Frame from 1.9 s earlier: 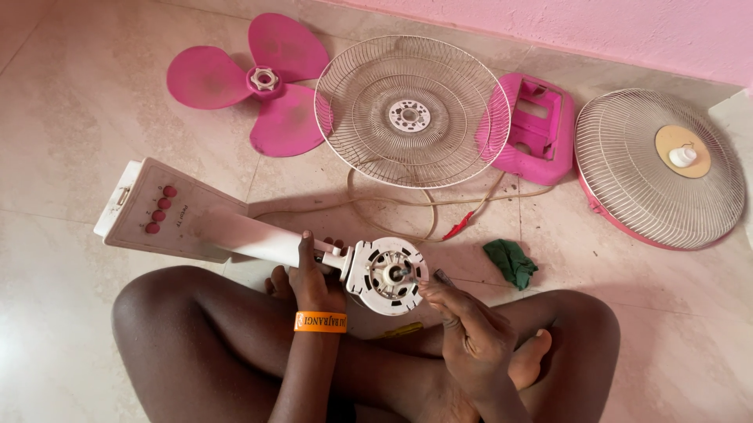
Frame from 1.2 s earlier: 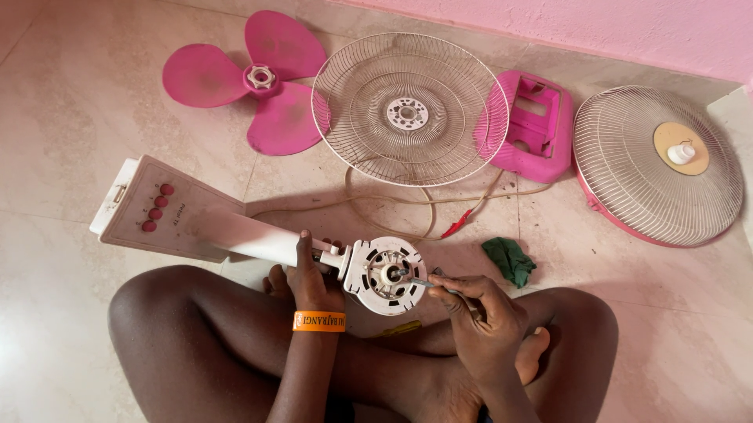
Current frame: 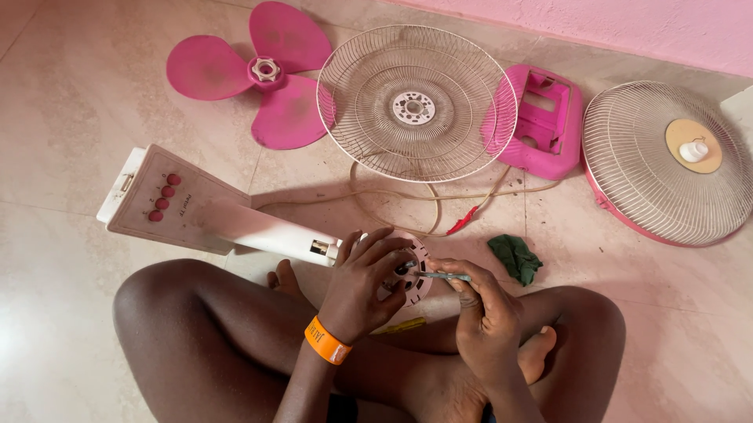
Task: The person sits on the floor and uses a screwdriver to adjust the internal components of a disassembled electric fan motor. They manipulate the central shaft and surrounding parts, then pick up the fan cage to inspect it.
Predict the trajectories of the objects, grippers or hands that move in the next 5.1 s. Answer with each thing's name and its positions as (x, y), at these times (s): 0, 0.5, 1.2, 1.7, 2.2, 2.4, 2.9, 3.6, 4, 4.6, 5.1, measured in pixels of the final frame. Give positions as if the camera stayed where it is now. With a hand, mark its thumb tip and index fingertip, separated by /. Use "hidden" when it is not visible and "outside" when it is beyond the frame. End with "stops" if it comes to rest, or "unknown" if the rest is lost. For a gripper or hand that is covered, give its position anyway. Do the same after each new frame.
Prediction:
thin metal screwdriver shaft: hidden hidden hidden hidden (374, 236) (359, 256) (317, 263) hidden hidden (448, 291) hidden
left hand: (401, 286)/(410, 258) (406, 284)/(411, 257) (412, 278)/(411, 267) (415, 275)/(412, 269) (417, 277)/(412, 267) (417, 276)/(412, 264) (428, 295)/(426, 275) (429, 296)/(426, 284) (424, 294)/(434, 278) (418, 291)/(427, 273) (419, 286)/(425, 273)
right hand: (457, 277)/(448, 262) (449, 275)/(453, 265) (445, 274)/(449, 261) (441, 282)/(449, 266) (443, 286)/(454, 269) (442, 286)/(459, 278) (431, 282)/(451, 276) (442, 287)/(436, 278) (435, 286)/(431, 273) (477, 265)/(480, 255) (440, 264)/(436, 258)

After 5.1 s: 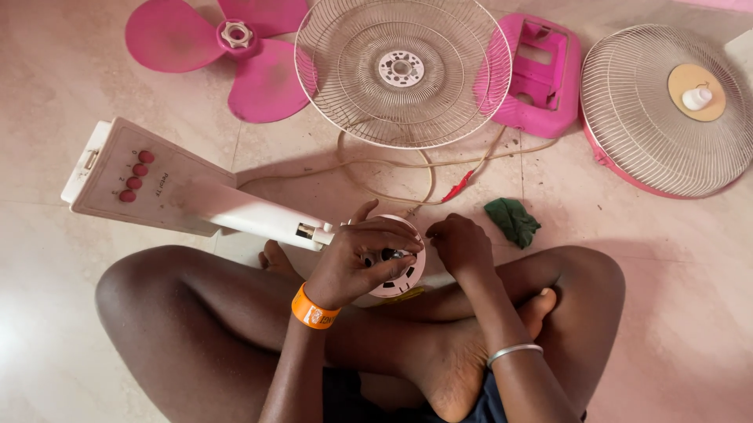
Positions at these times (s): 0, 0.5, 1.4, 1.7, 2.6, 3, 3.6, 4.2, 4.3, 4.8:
yellow screwdriver: (406, 295) (406, 295) (406, 295) (415, 291) (442, 280) (482, 265) (458, 257) (432, 259) (431, 260) (421, 262)
right hand: (435, 240)/(431, 234) (441, 227)/(442, 215) (442, 247)/(446, 244) (400, 287)/(414, 283) (461, 263)/(460, 258) (524, 248)/(508, 239) (463, 251)/(471, 223) (451, 254)/(445, 226) (451, 257)/(447, 226) (446, 259)/(434, 229)

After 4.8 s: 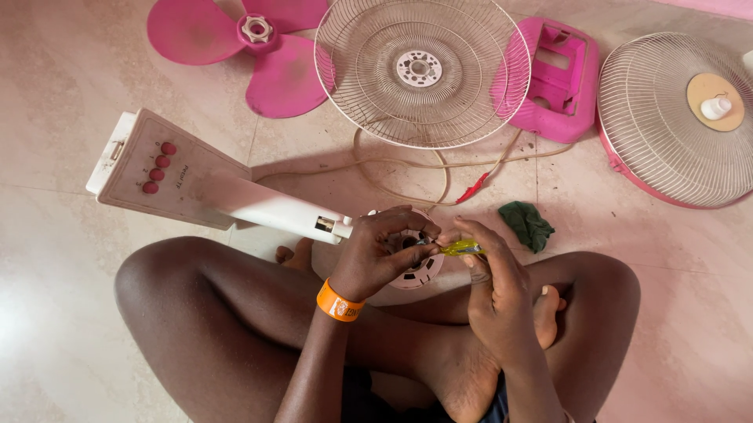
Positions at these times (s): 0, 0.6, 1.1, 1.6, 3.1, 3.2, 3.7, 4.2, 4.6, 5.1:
left hand: (435, 249)/(435, 230) (432, 251)/(437, 233) (430, 253)/(441, 236) (439, 264)/(439, 239) (436, 259)/(444, 242) (434, 258)/(442, 242) (436, 259)/(441, 240) (435, 255)/(440, 238) stops
right hand: (466, 252)/(457, 222) (460, 251)/(451, 226) (438, 243)/(469, 228) (439, 239)/(476, 239) (452, 252)/(472, 247) (450, 249)/(477, 255) (441, 244)/(479, 256) (466, 254)/(454, 237) (462, 246)/(468, 232) (459, 249)/(471, 228)

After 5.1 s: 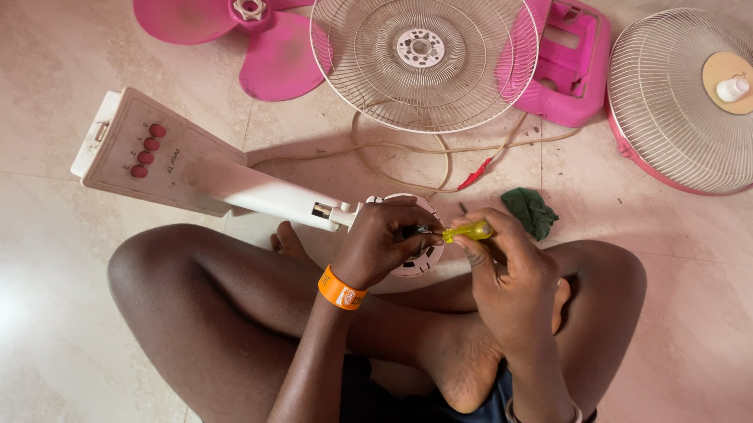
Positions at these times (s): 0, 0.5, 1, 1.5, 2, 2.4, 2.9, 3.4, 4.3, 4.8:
right hand: (460, 235)/(472, 213) (456, 234)/(480, 222) (457, 232)/(481, 224) (457, 231)/(483, 225) (456, 230)/(482, 224) (451, 231)/(477, 223) (451, 231)/(477, 221) (453, 229)/(477, 221) (446, 239)/(466, 199) (458, 238)/(464, 210)

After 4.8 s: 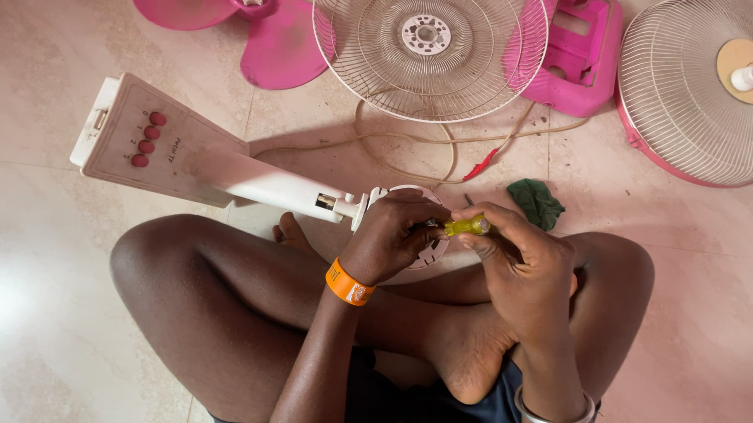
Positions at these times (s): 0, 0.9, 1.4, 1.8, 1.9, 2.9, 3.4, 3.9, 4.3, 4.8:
right hand: (465, 230)/(471, 202) (460, 237)/(472, 199) (464, 234)/(475, 209) (457, 224)/(496, 232) (452, 223)/(495, 234) (463, 236)/(499, 235) (467, 246)/(477, 209) (465, 226)/(488, 218) (448, 236)/(494, 240) (476, 245)/(490, 203)

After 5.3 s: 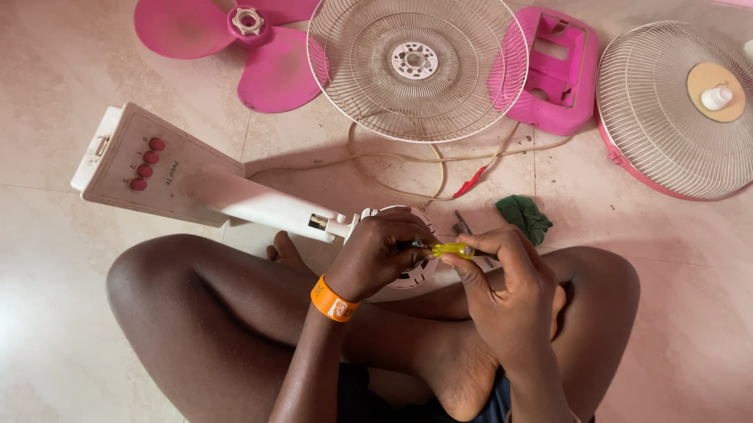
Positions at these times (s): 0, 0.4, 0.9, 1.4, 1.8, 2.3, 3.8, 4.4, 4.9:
right hand: (447, 252)/(469, 244) (446, 243)/(475, 243) (447, 251)/(460, 229) (450, 251)/(455, 232) (452, 246)/(461, 233) (459, 240)/(468, 227) (454, 247)/(454, 226) (448, 246)/(454, 226) (449, 241)/(460, 221)

